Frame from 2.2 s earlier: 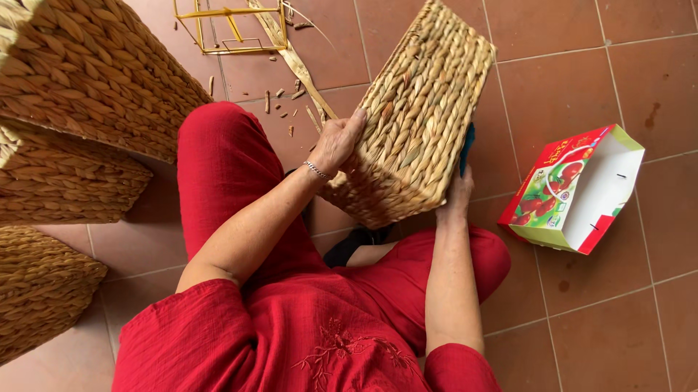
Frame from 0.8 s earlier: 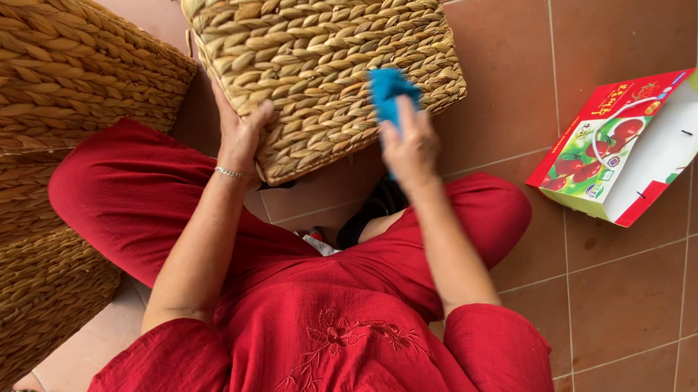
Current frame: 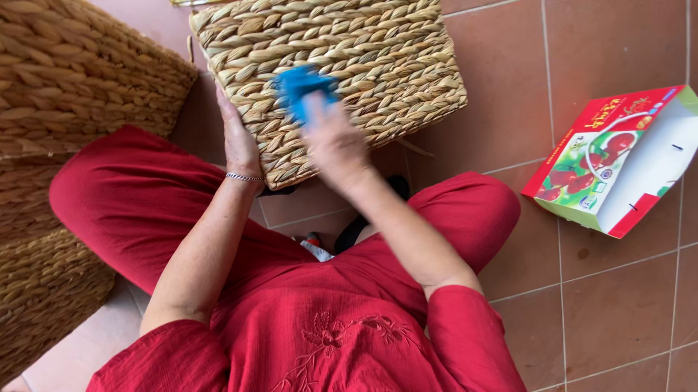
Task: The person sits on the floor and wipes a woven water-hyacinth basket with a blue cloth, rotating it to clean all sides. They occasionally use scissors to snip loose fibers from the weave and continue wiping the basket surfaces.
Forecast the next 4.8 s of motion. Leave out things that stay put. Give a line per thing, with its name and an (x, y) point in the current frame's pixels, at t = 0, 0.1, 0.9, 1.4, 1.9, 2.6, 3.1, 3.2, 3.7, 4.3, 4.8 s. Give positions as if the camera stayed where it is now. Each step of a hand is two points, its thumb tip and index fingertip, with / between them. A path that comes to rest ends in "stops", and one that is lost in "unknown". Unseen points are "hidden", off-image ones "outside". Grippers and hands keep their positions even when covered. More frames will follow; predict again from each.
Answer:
woven water-hyacinth basket: (329, 82) (332, 79) (340, 68) (332, 76) (326, 85) (331, 88) (337, 81) (331, 87) (340, 83) (340, 87) (352, 80)
blue cloth: (304, 93) (256, 115) (188, 48) (420, 38) (440, 72) (405, 82) (261, 146) (278, 129) (382, 79) (464, 68) (469, 74)
left hand: (219, 102)/(226, 78) (219, 102)/(230, 80) (248, 103)/(232, 80) (234, 100)/(227, 80) (233, 100)/(228, 79) (245, 109)/(235, 89) (238, 110)/(234, 89) (239, 112)/(236, 91) (234, 106)/(236, 85) (205, 66)/(220, 71) (254, 88)/(244, 64)
right hand: (316, 124)/(325, 96) (266, 154)/(267, 115) (226, 67)/(203, 29) (401, 53)/(428, 30) (424, 91)/(444, 70) (399, 105)/(417, 84) (277, 175)/(279, 141) (299, 156)/(304, 125) (369, 110)/(385, 89) (449, 76)/(477, 54) (462, 77)/(491, 60)

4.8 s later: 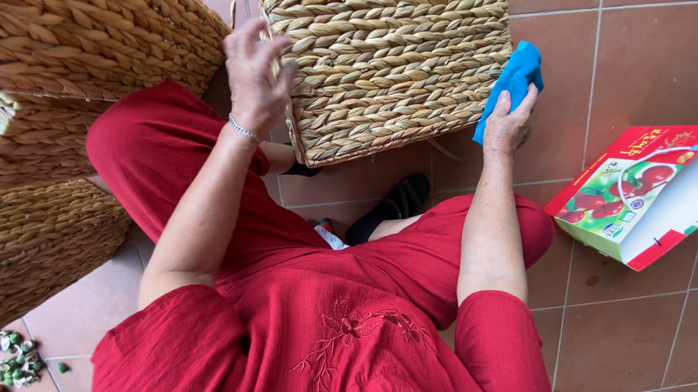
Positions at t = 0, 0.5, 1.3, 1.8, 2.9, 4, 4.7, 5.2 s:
woven water-hyacinth basket: (390, 71) (381, 74) (369, 86) (444, 142) (431, 157) (417, 162) (506, 164) (475, 178)
blue cloth: (514, 83) (497, 63) (473, 112) (570, 159) (444, 138) (502, 142) outside (421, 222)
left hand: (295, 64)/(289, 38) (304, 87)/(306, 80) (282, 2)/outside (353, 160)/(342, 112) (297, 143)/(313, 124) (306, 151)/(308, 125) (330, 128)/(333, 127) (316, 88)/(329, 82)
right hand: (506, 85)/(540, 71) (483, 80)/(518, 60) (471, 106)/(503, 95) (565, 159)/(595, 159) (419, 168)/(439, 153) (474, 164)/(505, 149) outside (399, 238)/(440, 216)

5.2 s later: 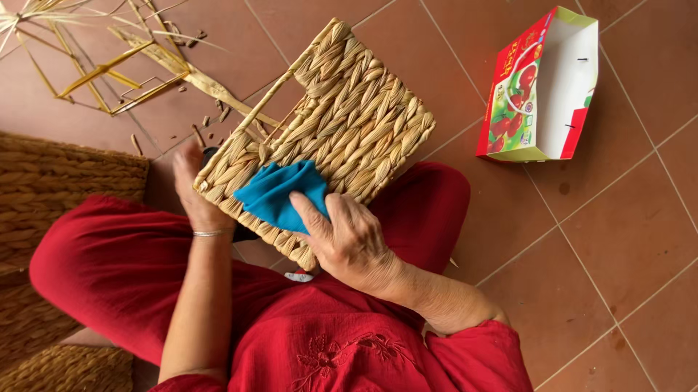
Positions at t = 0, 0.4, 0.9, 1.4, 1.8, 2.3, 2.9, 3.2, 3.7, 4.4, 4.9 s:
woven water-hyacinth basket: (318, 142) (346, 142) (332, 137) (315, 148) (323, 125) (315, 117) (290, 134) (290, 134) (289, 146) (279, 132) (280, 128)
blue cloth: (284, 194) (298, 188) (249, 211) (388, 60) (258, 197) (241, 153) (281, 153) stops
dark metal scissors: hidden hidden hidden hidden hidden hidden (414, 290) (414, 290) (414, 284) (428, 216) (388, 168)
left hand: (198, 150)/(212, 142) (280, 131)/(283, 141) (256, 114)/(266, 127) (256, 113)/(262, 122) (231, 104)/(237, 116) (208, 93)/(217, 107) (157, 81)/(153, 62) (256, 105)/(259, 84) (290, 117)/(298, 84) (368, 102)/(362, 92) (398, 79)/(390, 75)
right hand: (302, 221)/(298, 181) (335, 199)/(328, 170) (277, 236)/(275, 199) (369, 91)/(395, 57) (293, 217)/(290, 185) (263, 168)/(268, 142) (426, 179)/(433, 169) (425, 271)/(435, 262) (394, 287)/(407, 284) (405, 214)/(383, 192) (360, 158)/(369, 142)

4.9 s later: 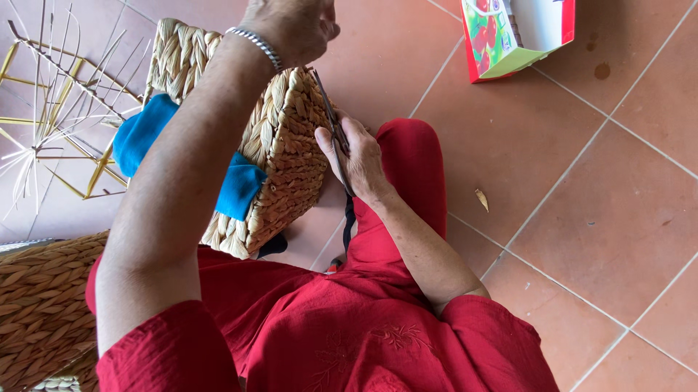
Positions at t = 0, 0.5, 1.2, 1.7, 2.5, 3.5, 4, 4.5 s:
woven water-hyacinth basket: (234, 136) (238, 144) (231, 136) (218, 139) (215, 136) (238, 147) (236, 140) (233, 136)
blue cloth: (191, 158) (191, 158) (188, 154) (177, 152) (190, 145) (171, 181) (144, 190) (144, 190)
dark metal scissors: (335, 131) (326, 118) (468, 160) hidden hidden hidden hidden (475, 180)
left hand: (330, 28)/(323, 28) (256, 46)/(253, 42) (148, 128)/(126, 107) (102, 121)/(135, 109) (141, 122)/(129, 103) (116, 200)/(97, 194) (260, 157)/(268, 144) (268, 155)/(272, 140)
right hand: (321, 131)/(331, 110) (312, 118)/(323, 92) (461, 152)/(469, 154) (448, 150)/(453, 144) (327, 127)/(326, 122) (445, 209)/(448, 205) (440, 210)/(443, 206) (481, 161)/(482, 155)

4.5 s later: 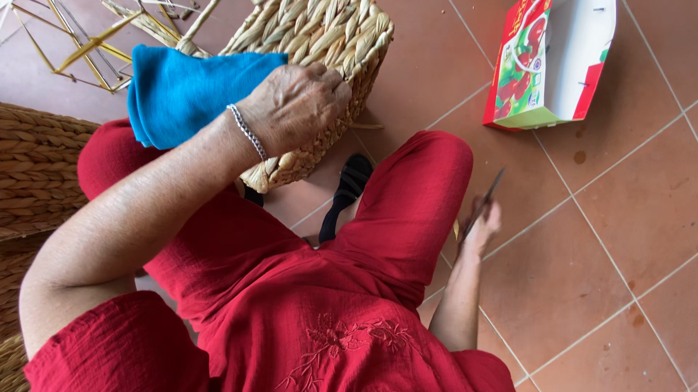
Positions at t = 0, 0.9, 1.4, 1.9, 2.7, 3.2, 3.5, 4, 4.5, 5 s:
woven water-hyacinth basket: (292, 78) (289, 73) (277, 83) (277, 83) (265, 35) (252, 12) stops
dark metal scissors: (480, 209) (332, 169) (387, 160) (394, 124) (316, 132) (216, 147) (208, 134) (188, 119) (204, 110) (246, 134)
left hand: (323, 111)/(334, 98) (340, 96)/(338, 83) (321, 119)/(330, 109) (271, 197)/(218, 150) (192, 43)/outside (234, 52)/(242, 65) (238, 56)/(245, 61) (234, 60)/(241, 70) (238, 65)/(243, 73) (209, 88)/(206, 76)
right hand: (479, 197)/(481, 192) (333, 151)/(358, 112) (383, 149)/(399, 125) (398, 108)/(409, 92) (370, 100)/(375, 81) (305, 132)/(304, 110) (284, 112)/(285, 108) (254, 99)/(260, 107) (256, 102)/(268, 111) (321, 140)/(311, 116)

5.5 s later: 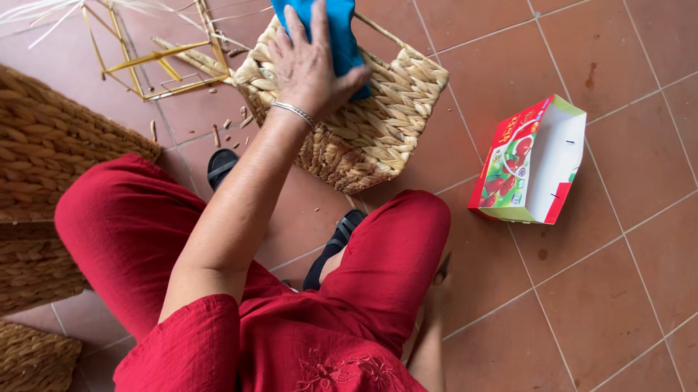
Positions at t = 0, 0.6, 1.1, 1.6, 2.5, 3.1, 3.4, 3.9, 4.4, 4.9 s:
woven water-hyacinth basket: (340, 103) (340, 103) (340, 103) (353, 96) (264, 91) (346, 149) (351, 143) (352, 141) stops
blue cloth: (330, 38) (410, 105) (397, 120) (439, 147) (393, 151) (459, 130) (261, 172) (410, 96) (399, 83) (277, 182)
dark metal scissors: (441, 274) (426, 317) hidden hidden hidden hidden hidden hidden hidden hidden
left hand: (356, 70)/outside (375, 149)/(402, 128) (347, 176)/(376, 129) (347, 87)/(342, 40) (164, 38)/(165, 22) (237, 154)/(263, 149) (253, 162)/(263, 154) (249, 155)/(259, 146) (251, 155)/(258, 145) (246, 155)/(262, 150)
right hand: (431, 270)/(436, 269) (477, 230)/(483, 225) (417, 205)/(409, 163) (456, 161)/(450, 146) (401, 137)/(389, 139) (441, 139)/(462, 132) (289, 187)/(284, 176) (396, 116)/(402, 108) (398, 103)/(405, 86) (305, 199)/(299, 186)

